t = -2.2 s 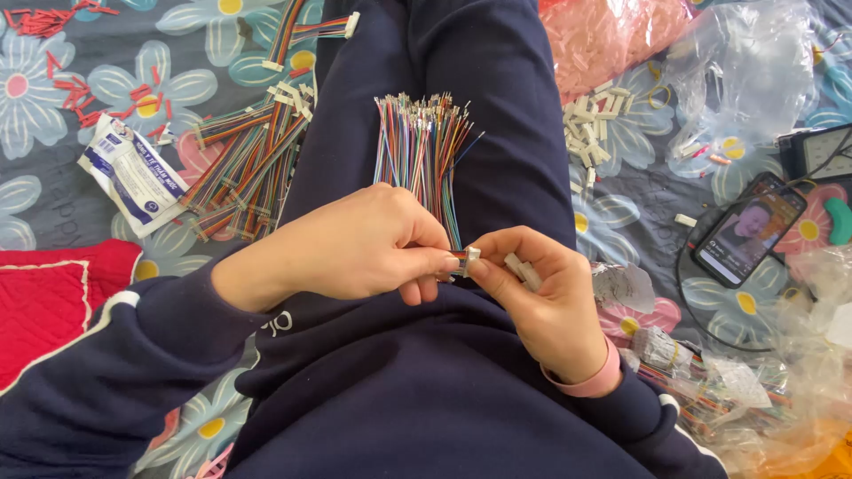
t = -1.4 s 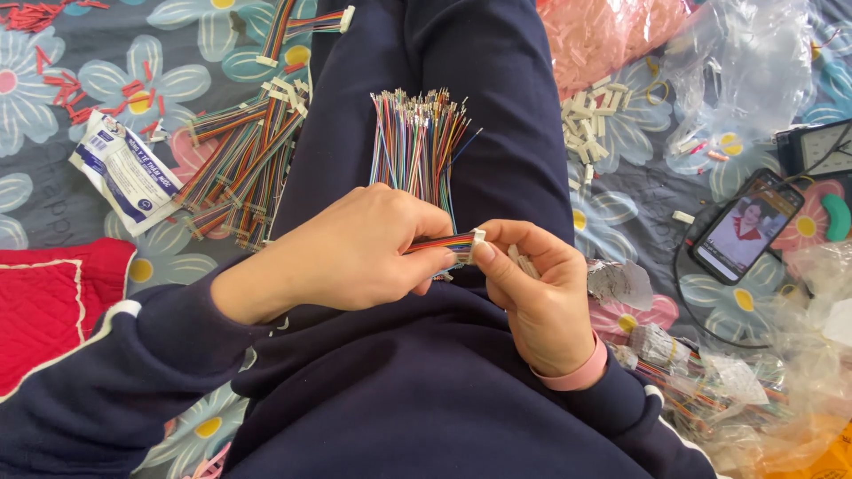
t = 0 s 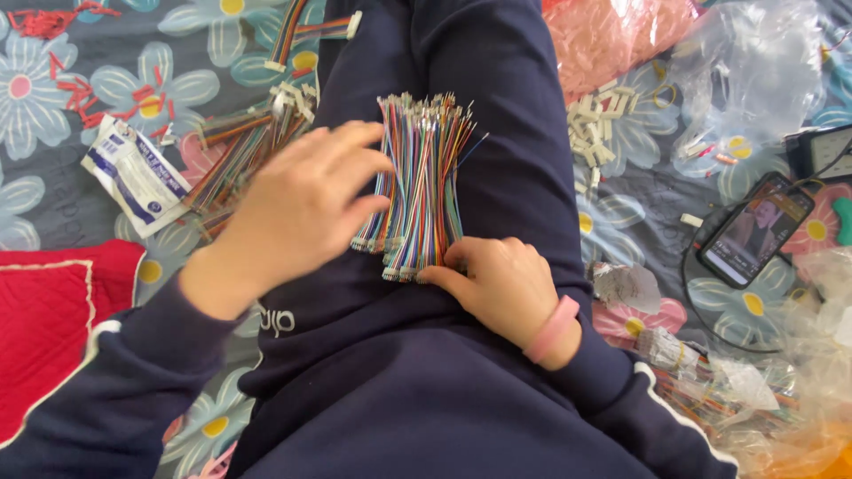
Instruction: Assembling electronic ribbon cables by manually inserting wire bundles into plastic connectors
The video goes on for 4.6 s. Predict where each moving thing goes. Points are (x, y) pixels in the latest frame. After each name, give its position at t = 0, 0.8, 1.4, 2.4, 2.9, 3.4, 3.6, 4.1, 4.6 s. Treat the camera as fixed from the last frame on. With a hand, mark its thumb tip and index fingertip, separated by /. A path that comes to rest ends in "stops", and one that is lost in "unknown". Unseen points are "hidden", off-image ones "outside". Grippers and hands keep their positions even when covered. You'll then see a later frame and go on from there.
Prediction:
rainbow ribbon cable: hidden (478, 146) (430, 171) (418, 281) (377, 280) (382, 288) (379, 295) (377, 292) (374, 288)
white plastic connector: hidden hidden hidden hidden (478, 226) (467, 244) (475, 259) stops
handful of white connectors: hidden (528, 320) hidden hidden (505, 266) hidden hidden hidden hidden
left hand: (381, 199)/(383, 169) (473, 276)/(495, 237) (417, 124)/(451, 115) (488, 225)/(499, 246) (448, 269)/(454, 283) (452, 278)/(458, 293) (449, 290)/(444, 309) stops
right hand: (430, 274)/(456, 276) (484, 272)/(458, 277) (455, 288)/(434, 283) (509, 190)/(486, 204) (494, 229)/(473, 208) (488, 256)/(474, 237) (488, 268)/(467, 256) (495, 263)/(476, 248) (498, 261)/(476, 245)

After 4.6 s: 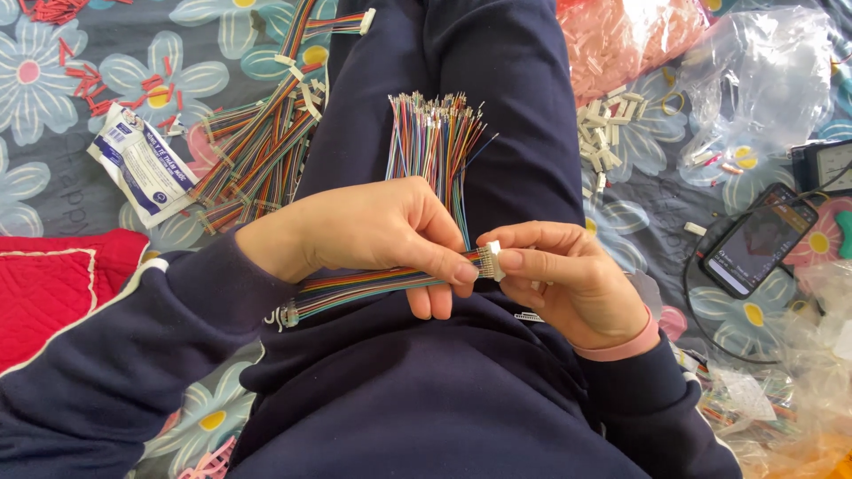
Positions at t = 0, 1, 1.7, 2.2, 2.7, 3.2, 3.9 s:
white plastic connector: (495, 257) (491, 260) (494, 261) (493, 261) (488, 259) (482, 262) (478, 259)
right hand: (512, 260)/(490, 243) (508, 267)/(487, 248) (509, 270)/(492, 250) (508, 270)/(490, 250) (505, 264)/(485, 248) (497, 269)/(480, 250) (485, 269)/(475, 254)

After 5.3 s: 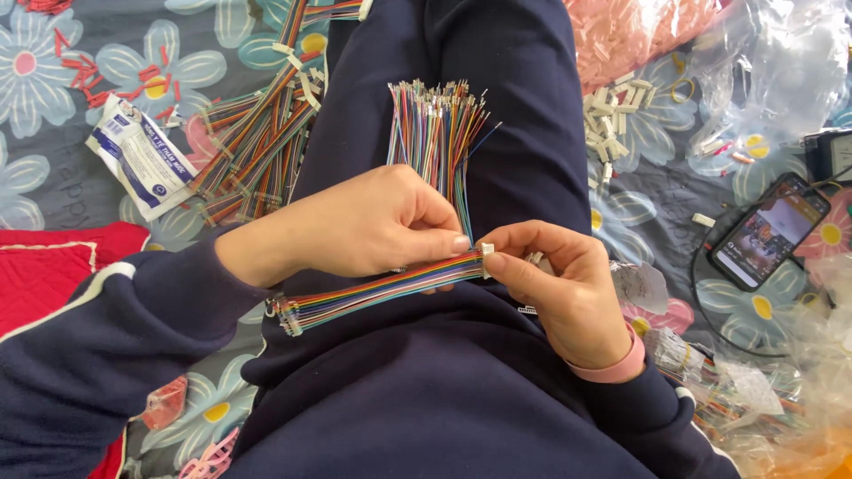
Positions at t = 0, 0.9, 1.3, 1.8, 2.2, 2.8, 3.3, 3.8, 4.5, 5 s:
rainbow ribbon cable: (383, 287) (381, 304) (354, 310) (350, 319) (284, 173) hidden hidden hidden hidden hidden
rainbow ribbon cable: hidden hidden hidden (350, 319) (408, 261) (485, 186) (553, 180) (555, 213) (564, 150) (523, 160)
white plastic connector: (487, 255) (488, 251) (486, 243) (481, 238) (316, 113) hidden hidden hidden hidden hidden
left hand: (457, 249)/(439, 279) (462, 273)/(438, 289) (463, 257)/(447, 278) (461, 260)/(447, 275) (310, 139)/(296, 86) (440, 250)/(443, 237) (497, 181)/(515, 139) (503, 148)/(511, 137) (567, 262)/(584, 266) (542, 187)/(559, 191)
right hand: (494, 264)/(484, 251) (493, 259)/(486, 249) (493, 253)/(489, 242) (490, 247)/(483, 238) (466, 248)/(478, 247) (517, 246)/(505, 251) (552, 283)/(535, 280) (600, 307)/(591, 305) (550, 260)/(532, 259) (525, 268)/(518, 286)

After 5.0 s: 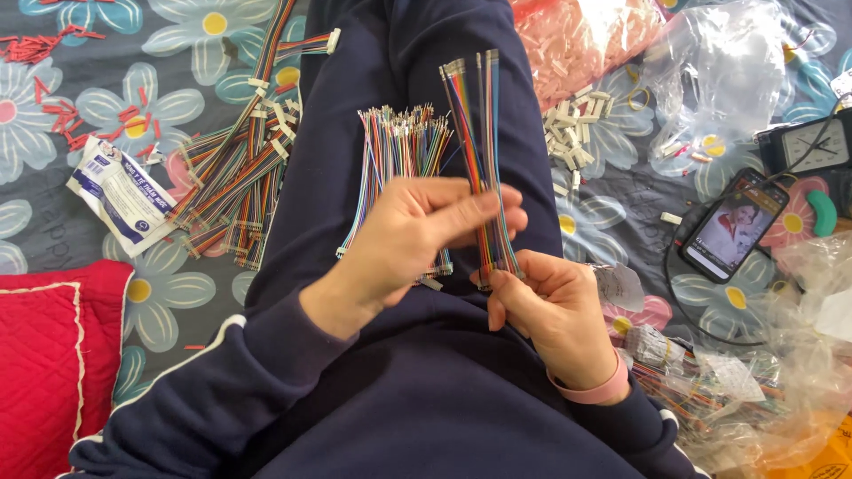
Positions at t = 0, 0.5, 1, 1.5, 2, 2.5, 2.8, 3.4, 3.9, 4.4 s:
rainbow ribbon cable: (481, 173) (465, 180) (447, 189) (449, 283) (446, 282) (449, 283) (449, 285) (449, 210) (477, 278) (478, 285)
white plastic connector: hidden hidden hidden hidden hidden hidden hidden (497, 215) (475, 262) (482, 268)
left hand: (496, 198)/(514, 201) (457, 151)/(484, 152) (430, 110)/(458, 106) (513, 247)/(525, 249) (508, 251)/(521, 246) (509, 247)/(523, 248) (507, 245)/(515, 256) (457, 221)/(467, 231) (469, 286)/(479, 295) (465, 295)/(481, 293)
right hand: (494, 275)/(488, 292) (495, 285)/(475, 293) (473, 300)/(450, 295) (546, 192)/(502, 199) (534, 206)/(513, 212) (528, 202)/(509, 212) (508, 217)/(499, 217) (519, 228)/(490, 187) (489, 270)/(472, 258) (505, 271)/(485, 249)

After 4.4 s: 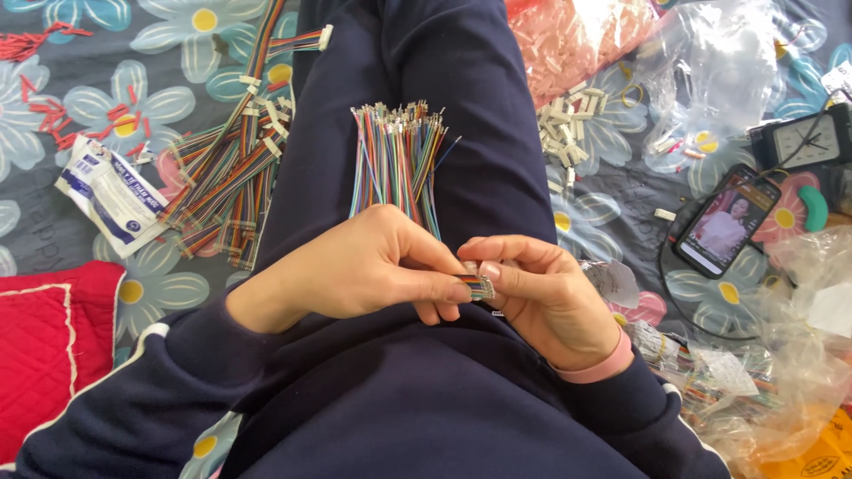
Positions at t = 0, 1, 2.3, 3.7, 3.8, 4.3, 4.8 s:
rainbow ribbon cable: (469, 286) (373, 302) (370, 307) (365, 307) (363, 310) (437, 269) (431, 259)
left hand: (454, 297)/(471, 294) (439, 304)/(439, 318) (434, 305)/(432, 317) (441, 291)/(440, 306) (435, 290)/(443, 308) (442, 287)/(433, 306) (440, 274)/(427, 305)
right hand: (495, 272)/(476, 250) (492, 285)/(470, 273) (485, 284)/(466, 274) (463, 281)/(457, 274) (471, 278)/(465, 270) (469, 276)/(465, 268) (464, 258)/(465, 250)

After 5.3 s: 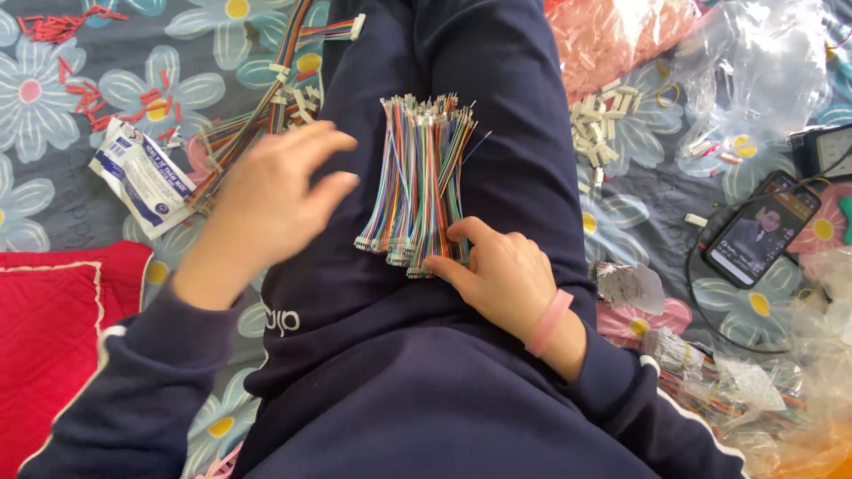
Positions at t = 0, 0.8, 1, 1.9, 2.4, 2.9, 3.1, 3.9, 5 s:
rainbow ribbon cable: hidden (492, 149) (500, 142) (409, 252) (448, 285) (447, 282) (446, 282) (447, 290) (440, 289)
handful of white connectors: hidden hidden hidden hidden hidden hidden (568, 227) (549, 245) (546, 246)
left hand: (344, 182)/(351, 151) (479, 270)/(512, 244) (487, 254)/(513, 239) (431, 175)/(454, 180) (501, 231)/(517, 239) (510, 233)/(513, 242) (506, 241)/(509, 243) (507, 247)/(512, 240) (507, 241)/(507, 246)
right hand: (433, 263)/(457, 244) (493, 270)/(473, 281) (489, 276)/(470, 277) (477, 262)/(451, 276) (523, 209)/(502, 209) (527, 205)/(521, 198) (508, 213)/(513, 208) (522, 185)/(491, 215) (526, 184)/(493, 192)

